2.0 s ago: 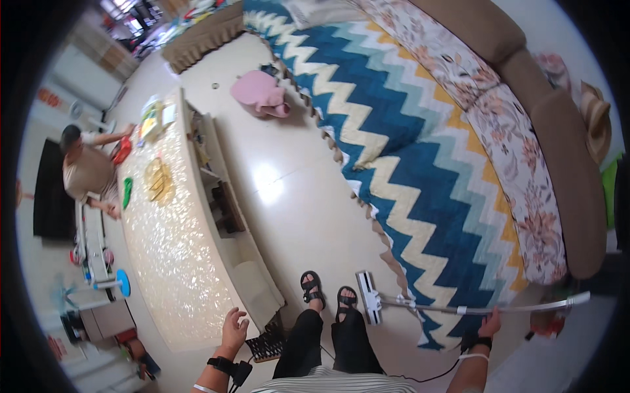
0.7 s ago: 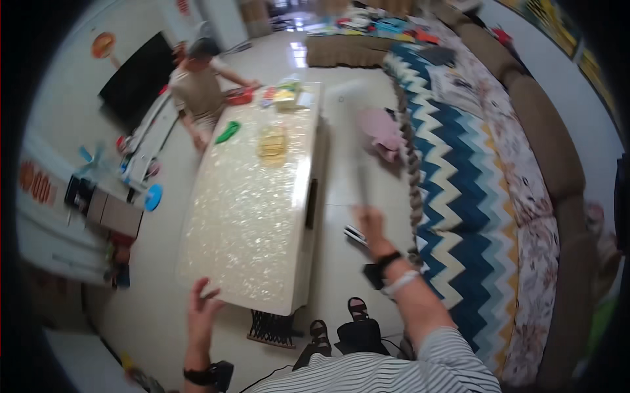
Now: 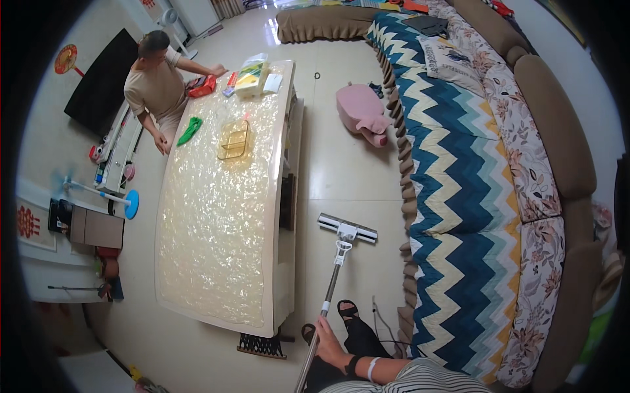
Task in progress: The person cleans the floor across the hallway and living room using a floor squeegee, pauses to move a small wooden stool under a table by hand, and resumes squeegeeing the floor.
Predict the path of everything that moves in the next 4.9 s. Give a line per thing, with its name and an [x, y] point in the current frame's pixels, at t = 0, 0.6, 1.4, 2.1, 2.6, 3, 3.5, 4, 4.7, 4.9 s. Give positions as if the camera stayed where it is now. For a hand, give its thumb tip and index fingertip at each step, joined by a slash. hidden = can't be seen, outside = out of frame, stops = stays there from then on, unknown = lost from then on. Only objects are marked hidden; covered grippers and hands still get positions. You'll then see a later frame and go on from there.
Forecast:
long-handled metal floor squeegee: [329, 297] [324, 234] [323, 278] [340, 313] [356, 202] [341, 319] [354, 222] [339, 331] [358, 264] [351, 330]
left hand: outside [303, 353]/[303, 349] [324, 387]/[319, 377] outside/[322, 391] [344, 306]/[342, 297] [327, 389]/[325, 378] [334, 324]/[334, 313] outside/[316, 387] [321, 368]/[320, 357] outside
right hand: [320, 336]/[320, 320] [316, 256]/[317, 261] [321, 317]/[324, 314] [330, 359]/[335, 362] [352, 230]/[354, 234] [323, 366]/[323, 371] [345, 245]/[347, 254] [318, 376]/[322, 375] [343, 293]/[345, 302] [326, 364]/[328, 374]

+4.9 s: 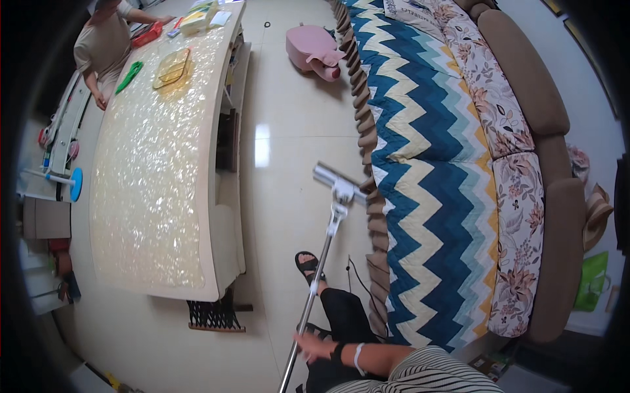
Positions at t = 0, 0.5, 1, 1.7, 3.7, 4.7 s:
long-handled metal floor squeegee: [315, 283] [325, 269] [324, 269] [326, 190] [334, 218] [287, 143]
left hand: outside/[278, 387] outside/[289, 392] [302, 380]/[299, 375] [330, 354]/[327, 354] [342, 374]/[342, 374] [317, 286]/[321, 290]
right hand: [292, 331]/[297, 345] [305, 317]/[311, 328] [304, 331]/[307, 338] [311, 228]/[315, 233] [318, 258]/[320, 261] [291, 185]/[294, 186]

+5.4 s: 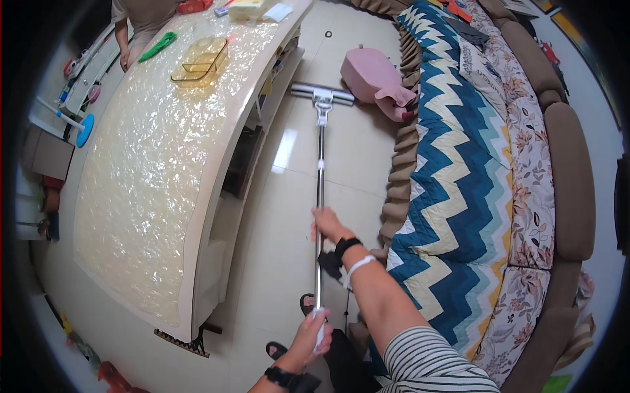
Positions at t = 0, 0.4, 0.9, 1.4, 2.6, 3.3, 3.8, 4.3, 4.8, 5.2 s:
long-handled metal floor squeegee: [321, 169] [289, 343] [304, 300] [335, 278] [266, 331] [246, 392] outside [253, 299] [246, 391] outside
left hand: [319, 314]/[329, 316] outside outside outside/[277, 376] outside outside outside [245, 383]/[242, 368] outside outside
right hand: [312, 210]/[315, 213] [271, 390]/outside [284, 344]/[289, 343] [304, 318]/[311, 313] [258, 337]/[261, 333] outside outside [249, 325]/[256, 318] outside outside

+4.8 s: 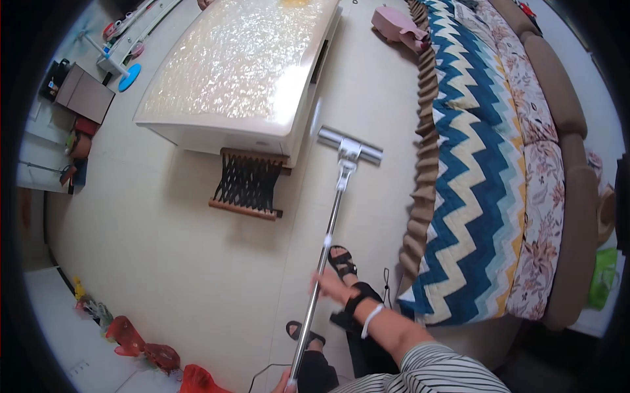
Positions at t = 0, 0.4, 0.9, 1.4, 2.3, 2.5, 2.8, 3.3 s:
long-handled metal floor squeegee: [328, 240] [294, 336] [389, 196] [310, 316] [392, 372] [437, 381] [412, 385] outside
left hand: [297, 384]/[298, 375] outside [326, 319]/[323, 299] outside/[222, 391] [292, 387]/[300, 374] [379, 382]/[383, 370] [335, 389]/[341, 379] outside
right hand: [314, 272]/[315, 278] [273, 375]/[273, 380] [365, 219]/[371, 216] [280, 326]/[291, 326] [345, 369]/[344, 364] outside outside outside

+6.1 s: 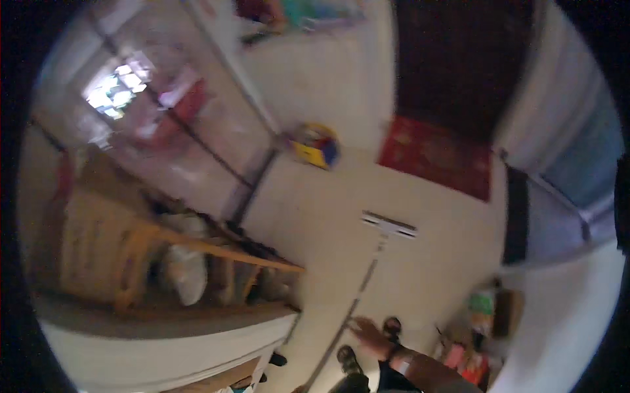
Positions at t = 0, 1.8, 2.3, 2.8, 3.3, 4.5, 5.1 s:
long-handled metal floor squeegee: [358, 295] [471, 251] [398, 230] [322, 322] [305, 249] [340, 257] [349, 265]
left hand: [314, 391]/[311, 377] [406, 307]/[407, 293] [333, 315]/[332, 303] outside [336, 340]/[341, 339] outside [304, 389]/[306, 389]
right hand: [359, 343]/[350, 327] [450, 262]/[454, 257] [379, 250]/[380, 244] [303, 374]/[304, 373] [326, 274]/[330, 268] [431, 321]/[432, 317] [448, 327]/[450, 323]

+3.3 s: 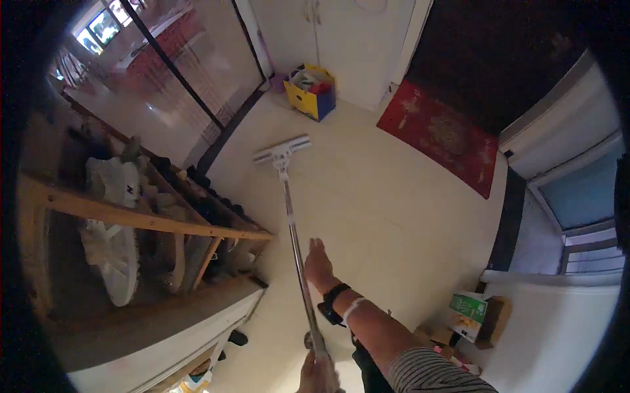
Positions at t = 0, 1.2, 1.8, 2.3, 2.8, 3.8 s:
long-handled metal floor squeegee: [292, 226] [331, 239] [339, 249] [368, 323] [321, 361] outside
left hand: [330, 354]/[334, 351] [273, 392]/[274, 392] [276, 390]/[278, 388] [269, 386]/[269, 384] outside outside
right hand: [312, 259]/[316, 251] [432, 331]/[431, 326] [444, 337]/[446, 332] outside outside outside

